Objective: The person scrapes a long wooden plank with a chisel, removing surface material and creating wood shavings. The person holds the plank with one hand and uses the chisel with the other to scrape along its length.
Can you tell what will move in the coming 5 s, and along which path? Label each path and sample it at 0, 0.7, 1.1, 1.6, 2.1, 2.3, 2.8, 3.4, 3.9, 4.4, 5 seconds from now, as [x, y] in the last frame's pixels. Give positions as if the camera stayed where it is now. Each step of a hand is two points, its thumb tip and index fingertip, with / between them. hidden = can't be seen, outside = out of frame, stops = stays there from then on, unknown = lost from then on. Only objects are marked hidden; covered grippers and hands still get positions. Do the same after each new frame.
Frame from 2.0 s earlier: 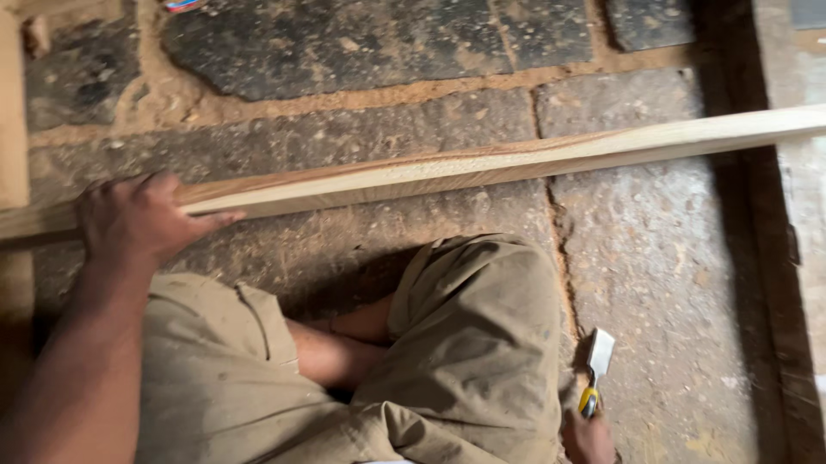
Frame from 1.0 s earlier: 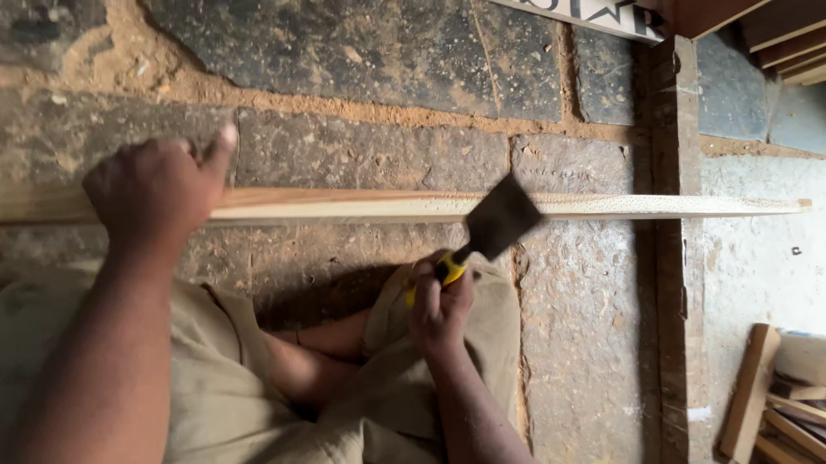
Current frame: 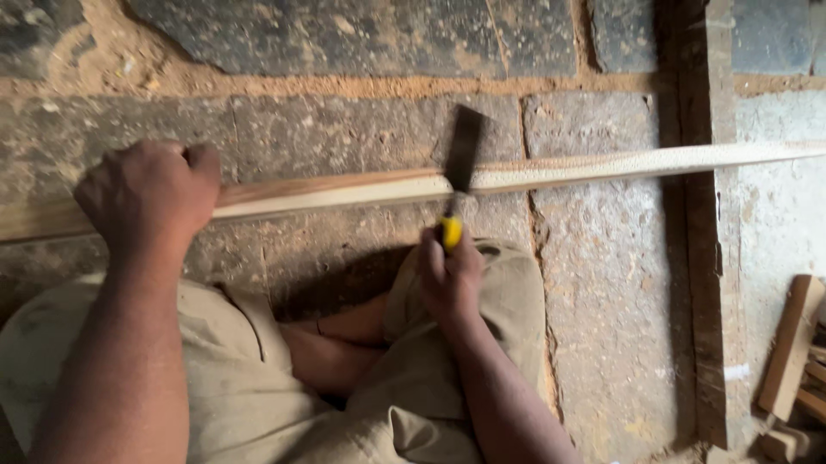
wide chisel with yellow and black handle: [457, 193] [431, 190] [442, 185] [516, 221] [492, 232] [463, 192] [518, 234] [440, 198] [488, 202] [505, 223] [462, 197]
right hand: [428, 232]/[433, 232] [421, 239]/[431, 239] [429, 230]/[436, 234] [463, 241]/[457, 238] [445, 240]/[444, 244] [442, 239]/[445, 241] [463, 246]/[459, 244] [431, 245]/[441, 248] [447, 235]/[450, 238] [457, 238]/[456, 244] [442, 246]/[448, 250]

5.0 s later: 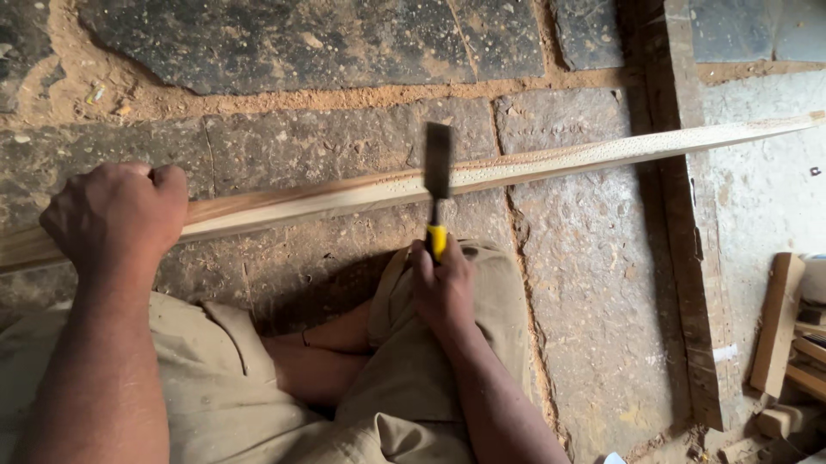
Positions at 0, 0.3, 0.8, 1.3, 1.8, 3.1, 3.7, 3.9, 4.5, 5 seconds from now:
wide chisel with yellow and black handle: [436, 202] [422, 205] [480, 209] [492, 225] [433, 191] [480, 247] [407, 213] [476, 251] [399, 209] [452, 218]
right hand: [421, 252]/[428, 255] [426, 254]/[430, 252] [440, 241]/[441, 243] [445, 240]/[445, 242] [424, 238]/[431, 239] [428, 257]/[423, 255] [401, 260]/[408, 263] [423, 262]/[425, 258] [394, 259]/[405, 260] [412, 253]/[411, 252]

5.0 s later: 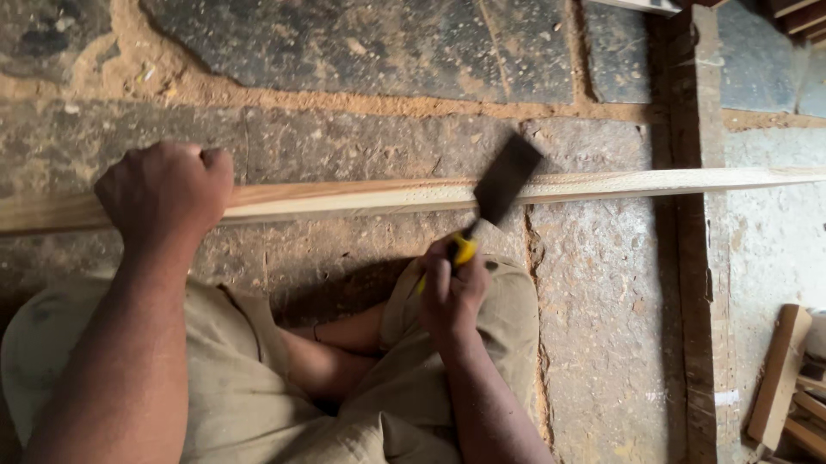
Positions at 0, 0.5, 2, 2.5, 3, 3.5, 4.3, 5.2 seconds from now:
wide chisel with yellow and black handle: [479, 219] [482, 235] [494, 241] [437, 220] [421, 203] [488, 233] [482, 228] [446, 239]
right hand: [436, 249]/[435, 248] [436, 250]/[435, 244] [441, 253]/[437, 253] [424, 252]/[425, 254] [412, 252]/[419, 256] [439, 260]/[434, 259] [433, 249]/[426, 251] [409, 252]/[411, 251]

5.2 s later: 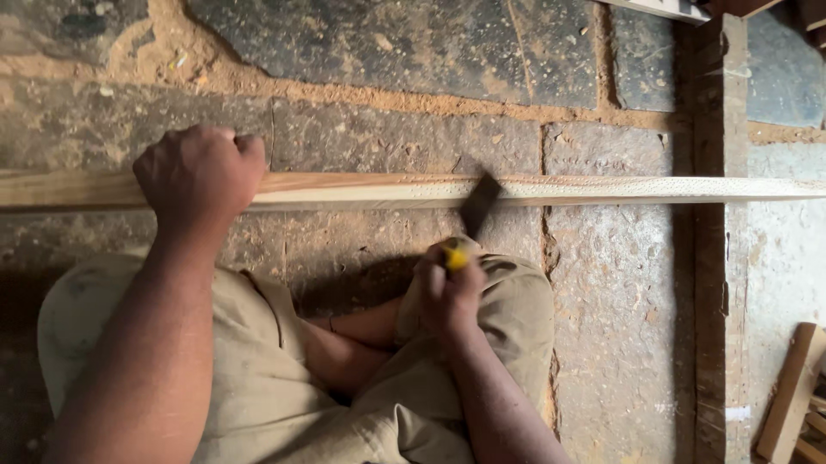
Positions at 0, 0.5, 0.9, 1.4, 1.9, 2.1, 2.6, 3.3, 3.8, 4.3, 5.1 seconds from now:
wide chisel with yellow and black handle: [466, 236] [434, 197] [437, 196] [474, 230] [487, 249] [437, 203] [484, 229] [451, 195] [506, 232] [461, 233] [437, 211]
right hand: [428, 248]/[430, 247] [424, 245]/[429, 244] [425, 246]/[435, 251] [434, 257]/[436, 255] [435, 259]/[436, 257] [422, 249]/[425, 253] [437, 256]/[433, 254] [421, 236]/[423, 238] [450, 249]/[445, 248] [420, 248]/[415, 246] [415, 240]/[418, 243]

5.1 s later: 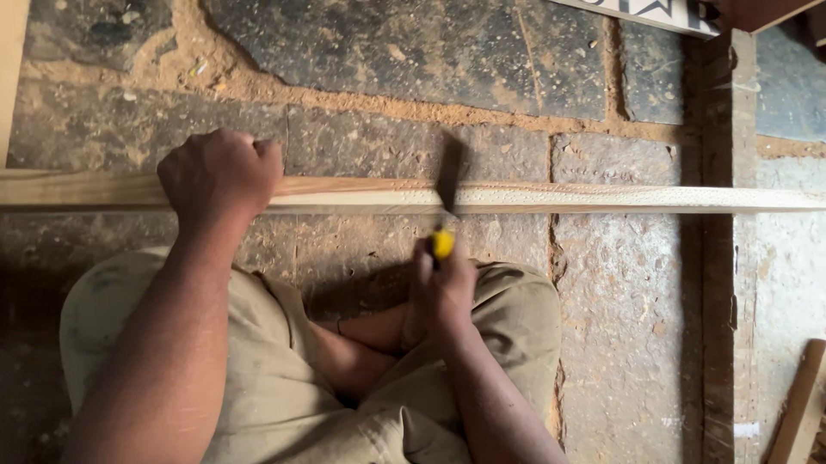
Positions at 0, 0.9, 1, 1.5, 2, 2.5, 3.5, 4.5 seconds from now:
wide chisel with yellow and black handle: [445, 215] [424, 205] [465, 228] [475, 241] [474, 233] [443, 241] [421, 196] [440, 230]
right hand: [422, 243]/[425, 246] [416, 257]/[422, 257] [432, 265]/[431, 264] [428, 262]/[425, 260] [431, 266]/[431, 268] [406, 254]/[409, 258] [408, 242]/[410, 248] [403, 251]/[406, 251]

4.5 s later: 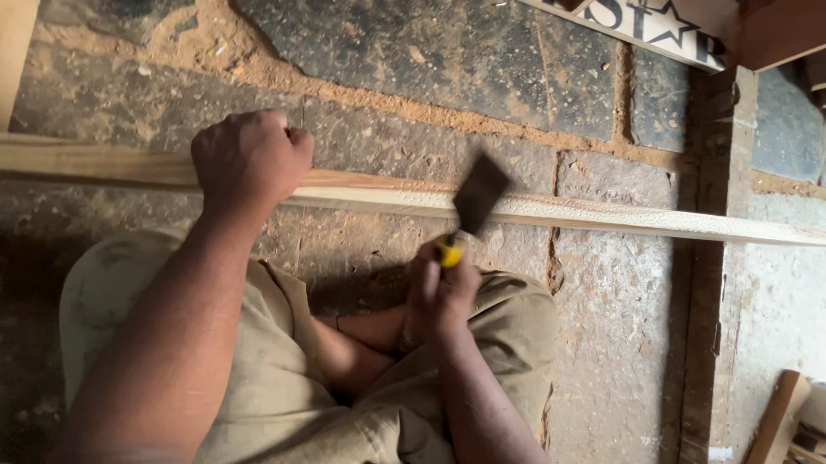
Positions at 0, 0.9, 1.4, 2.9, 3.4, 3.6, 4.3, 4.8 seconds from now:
wide chisel with yellow and black handle: [461, 229] [416, 207] [445, 210] [420, 192] [441, 202] [442, 227] [474, 241] [437, 233]

